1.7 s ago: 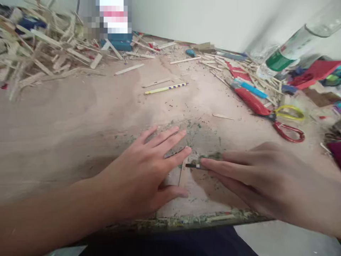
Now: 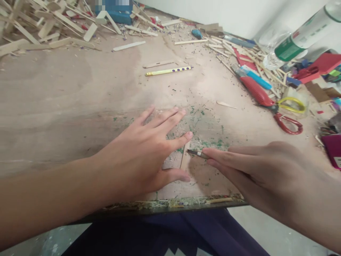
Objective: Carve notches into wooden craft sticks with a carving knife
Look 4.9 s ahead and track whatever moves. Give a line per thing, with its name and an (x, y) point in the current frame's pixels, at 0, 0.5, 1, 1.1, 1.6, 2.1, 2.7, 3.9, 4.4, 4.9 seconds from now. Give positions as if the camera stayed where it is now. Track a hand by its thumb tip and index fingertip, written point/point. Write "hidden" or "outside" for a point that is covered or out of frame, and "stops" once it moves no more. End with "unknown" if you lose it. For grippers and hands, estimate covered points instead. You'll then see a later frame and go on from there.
carving knife: (200, 154) (200, 155) (206, 158) (209, 158) (215, 156) (207, 147) (203, 147) stops
wooden craft stick: (186, 156) (186, 156) (184, 155) (184, 155) (194, 148) (192, 146) (190, 146) (192, 147) (189, 146) (187, 146)
left hand: (189, 174)/(188, 136) (189, 173)/(189, 136) (188, 152)/(186, 133) (169, 138)/(185, 143) (170, 146)/(178, 152) (177, 149)/(174, 156) (180, 152)/(177, 156) (179, 150)/(177, 155) (174, 149)/(177, 157) (170, 145)/(177, 156)
right hand: (222, 158)/(204, 164) (222, 161)/(202, 155) (221, 163)/(204, 158) (226, 162)/(208, 156) (234, 162)/(213, 154) (224, 156)/(203, 148) (218, 153)/(200, 146) (214, 151)/(198, 146) stops

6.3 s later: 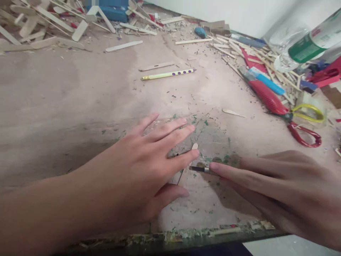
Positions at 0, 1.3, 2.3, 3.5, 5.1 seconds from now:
left hand: (184, 181)/(198, 155) (195, 185)/(194, 143) (189, 184)/(192, 144) (193, 188)/(193, 143) (165, 151)/(172, 158)
right hand: (238, 188)/(207, 168) (236, 183)/(201, 169) (234, 195)/(201, 176) (245, 183)/(206, 164) unknown

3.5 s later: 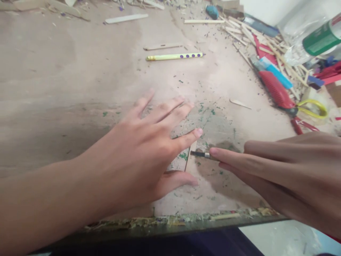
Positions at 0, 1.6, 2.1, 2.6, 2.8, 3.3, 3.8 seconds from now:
carving knife: (208, 155) hidden (204, 147) (206, 142) (207, 139) (213, 125) (202, 121)
wooden craft stick: (191, 156) (196, 153) (195, 154) (196, 153) (198, 154) (200, 155) (196, 154)
left hand: (197, 176)/(198, 132) (170, 139)/(176, 147) (154, 155)/(157, 174) (163, 164)/(159, 176) (167, 167)/(158, 176) (168, 170)/(159, 176) (160, 170)/(160, 173)

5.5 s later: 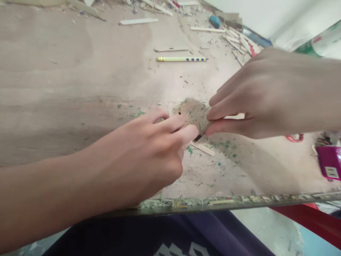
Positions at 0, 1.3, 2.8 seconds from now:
carving knife: (205, 131) (206, 128) (220, 148)
left hand: (171, 157)/(164, 162) (172, 155)/(166, 157) (181, 147)/(169, 155)
right hand: (214, 132)/(236, 125) (208, 121)/(228, 127) (241, 151)/(227, 144)

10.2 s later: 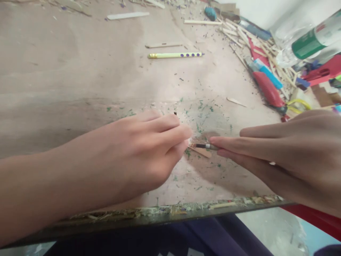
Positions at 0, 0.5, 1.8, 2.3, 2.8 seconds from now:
right hand: (228, 157)/(224, 161) (236, 154)/(213, 149) (217, 148)/(218, 158) (222, 149)/(218, 161) (221, 143)/(227, 161)

